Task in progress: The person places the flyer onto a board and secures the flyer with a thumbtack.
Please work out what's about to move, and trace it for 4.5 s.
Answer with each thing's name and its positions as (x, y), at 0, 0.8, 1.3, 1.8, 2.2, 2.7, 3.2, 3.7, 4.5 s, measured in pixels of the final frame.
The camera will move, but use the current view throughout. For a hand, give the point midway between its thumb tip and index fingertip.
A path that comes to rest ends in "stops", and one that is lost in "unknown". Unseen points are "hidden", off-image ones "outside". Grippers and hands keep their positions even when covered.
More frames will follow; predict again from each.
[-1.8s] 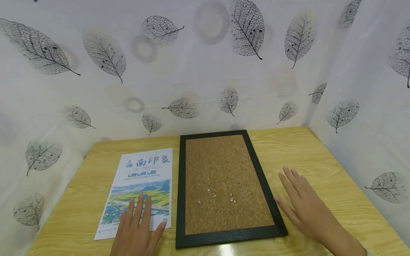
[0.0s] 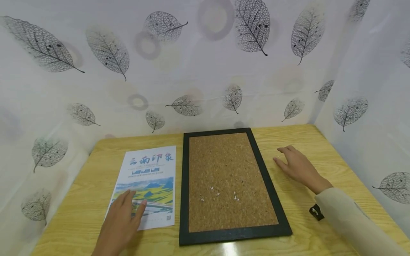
left hand: (139, 196) (128, 197) (122, 198) (120, 200) (118, 205) (117, 204) (113, 205) (112, 205) (106, 204)

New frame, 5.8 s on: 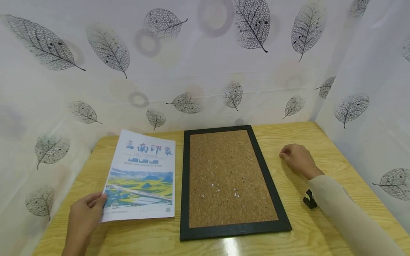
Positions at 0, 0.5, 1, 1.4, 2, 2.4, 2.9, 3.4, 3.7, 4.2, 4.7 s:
landscape travel flyer: (142, 177) (144, 174) (154, 171) (166, 167) (184, 164) (195, 163) (204, 163) (210, 162) (212, 165) (215, 167) (220, 168)
left hand: (101, 194) (105, 191) (116, 187) (130, 182) (152, 177) (162, 174) (172, 174) (180, 174) (183, 176) (188, 178) (193, 179)

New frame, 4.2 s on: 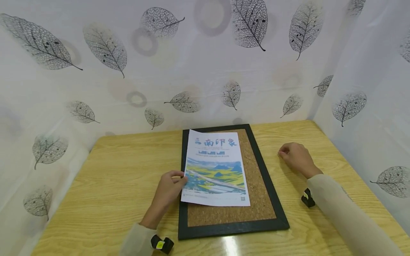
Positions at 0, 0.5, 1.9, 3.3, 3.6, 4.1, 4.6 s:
small thumbtack: hidden hidden (275, 151) (256, 150) (252, 147) (245, 147) (240, 147)
left hand: (186, 177) (191, 178) (192, 185) stops
right hand: (279, 154) (279, 154) (276, 152) (259, 148) (253, 148) (247, 148) (240, 147)

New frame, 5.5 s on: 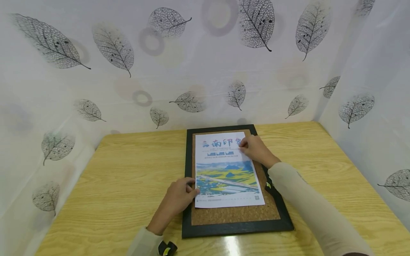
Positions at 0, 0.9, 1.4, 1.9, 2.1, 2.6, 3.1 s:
small thumbtack: (240, 148) (230, 144) (225, 140) (221, 137) stops
right hand: (239, 148) (230, 145) (225, 141) (221, 138) stops

